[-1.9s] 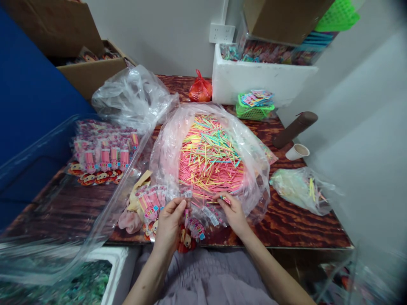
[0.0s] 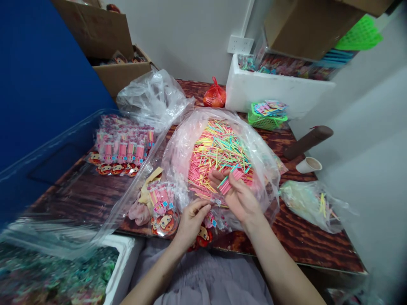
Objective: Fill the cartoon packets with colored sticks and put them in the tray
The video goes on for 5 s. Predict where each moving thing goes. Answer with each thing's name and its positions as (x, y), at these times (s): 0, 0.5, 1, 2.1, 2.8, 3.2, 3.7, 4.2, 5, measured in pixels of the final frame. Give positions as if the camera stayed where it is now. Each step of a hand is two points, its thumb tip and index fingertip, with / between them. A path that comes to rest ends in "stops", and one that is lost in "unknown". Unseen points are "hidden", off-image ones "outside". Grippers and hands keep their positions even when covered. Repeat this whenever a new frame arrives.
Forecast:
cartoon packet: (206, 225) (205, 225) (194, 225) (161, 207) (157, 212) stops
cartoon packet: (203, 233) (203, 233) (203, 233) (203, 233) (203, 233) (203, 233) (210, 227) (203, 224) (196, 215)
bunch of pink and teal sticks: (230, 180) (225, 191) (196, 214) hidden hidden hidden hidden hidden hidden
bunch of pink and yellow sticks: hidden hidden hidden hidden hidden hidden (242, 191) (232, 207) (234, 202)
left hand: (211, 206)/(214, 206) (208, 207)/(212, 207) (197, 208)/(200, 204) (171, 204)/(165, 190) (215, 200)/(210, 182) (225, 189)/(228, 184) (217, 214)/(219, 200) (206, 209)/(209, 211) (196, 189)/(195, 191)
right hand: (231, 172)/(223, 176) (219, 189)/(213, 191) (202, 199)/(197, 198) (232, 190)/(229, 189) (230, 193)/(227, 198) (223, 200)/(223, 200) (237, 191)/(235, 193) (230, 206)/(226, 208) (230, 201)/(226, 202)

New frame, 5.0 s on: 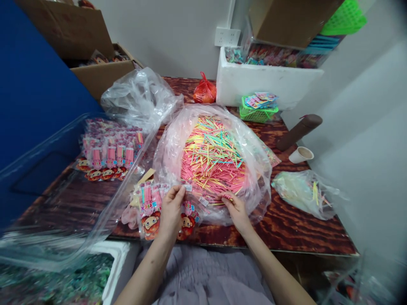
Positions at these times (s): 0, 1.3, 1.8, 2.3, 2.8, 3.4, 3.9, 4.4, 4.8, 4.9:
cartoon packet: (187, 215) (180, 217) (179, 218) (189, 214) (190, 213) (180, 216) (161, 233) (141, 211) (142, 213) (140, 210)
bunch of pink and yellow sticks: (226, 198) (228, 191) (230, 193) (231, 179) (215, 180) (194, 206) hidden hidden hidden hidden
left hand: (186, 189)/(186, 190) (186, 198)/(187, 202) (183, 197)/(185, 203) (195, 199)/(198, 199) (198, 199)/(203, 200) (191, 199)/(195, 195) (188, 222)/(190, 212) (148, 197)/(133, 185) (148, 200)/(135, 188) (148, 200)/(134, 189)
right hand: (222, 198)/(218, 199) (224, 192)/(221, 191) (226, 192)/(221, 189) (225, 179)/(223, 175) (212, 176)/(210, 176) (200, 191)/(193, 186) (182, 215)/(176, 219) (203, 204)/(201, 201) (169, 190)/(163, 192) (157, 184)/(147, 184)

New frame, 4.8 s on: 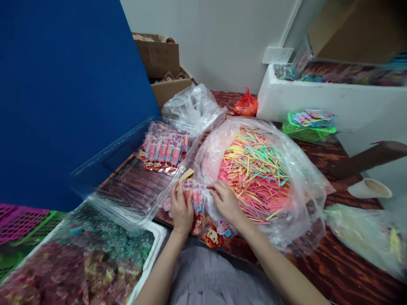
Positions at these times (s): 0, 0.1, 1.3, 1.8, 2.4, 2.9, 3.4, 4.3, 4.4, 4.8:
cartoon packet: (218, 233) (218, 233) (218, 233) (218, 233) (218, 233) (226, 237) (221, 232) (218, 223) stops
bunch of pink and yellow sticks: hidden hidden hidden hidden hidden hidden hidden (268, 206) (272, 205) (259, 216)
left hand: (191, 194)/(183, 181) (191, 194)/(183, 181) (191, 193)/(186, 182) (191, 191)/(187, 180) (220, 211)/(222, 199) (231, 219)/(231, 225) (224, 208)/(222, 209) (223, 200)/(220, 207) (222, 200)/(220, 210) (223, 203)/(222, 208)
right hand: (211, 190)/(206, 190) (200, 182)/(192, 180) (194, 182)/(188, 182) (201, 187)/(193, 181) (281, 207)/(275, 207) (276, 206)/(271, 206) (275, 200)/(269, 202) (267, 207)/(263, 206) (270, 206)/(265, 205) (256, 217)/(251, 213)

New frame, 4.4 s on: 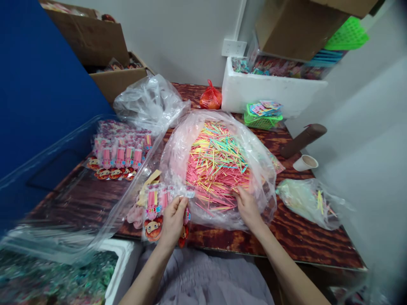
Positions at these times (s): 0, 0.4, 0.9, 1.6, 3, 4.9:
cartoon packet: (184, 222) (186, 221) (190, 224) (204, 227) (194, 228) hidden
bunch of pink and yellow sticks: (236, 192) (226, 205) (227, 209) (231, 203) (196, 217) hidden
left hand: (188, 199)/(187, 209) (190, 202)/(190, 206) (194, 204)/(197, 207) (209, 215)/(215, 217) (194, 212)/(198, 206) (157, 212)/(141, 199)
right hand: (234, 194)/(230, 194) (223, 207)/(219, 204) (223, 209)/(220, 208) (227, 203)/(224, 203) (200, 207)/(196, 207) (161, 200)/(164, 197)

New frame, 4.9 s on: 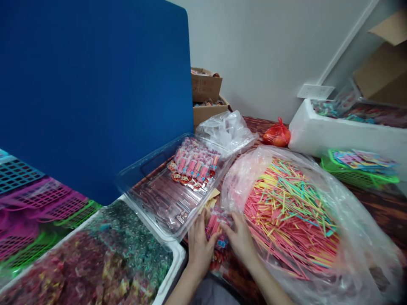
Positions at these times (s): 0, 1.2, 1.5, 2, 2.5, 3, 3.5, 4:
stack of filled cartoon packets: (218, 233) (227, 203) (236, 139) (218, 157) (220, 158) (217, 162) (216, 164) (213, 166)
left hand: (215, 231)/(204, 210) (215, 197)/(222, 181) (205, 180)/(217, 176) (206, 174)/(215, 173) (205, 173)/(213, 171) (205, 171)/(210, 170) (207, 173)/(214, 166) (197, 180)/(181, 168)
right hand: (224, 222)/(225, 219) (234, 198)/(227, 184) (244, 134)/(246, 132) (222, 152)/(222, 146) (222, 152)/(220, 149) (220, 153)/(219, 151) (216, 156)/(211, 151) (215, 153)/(213, 152)

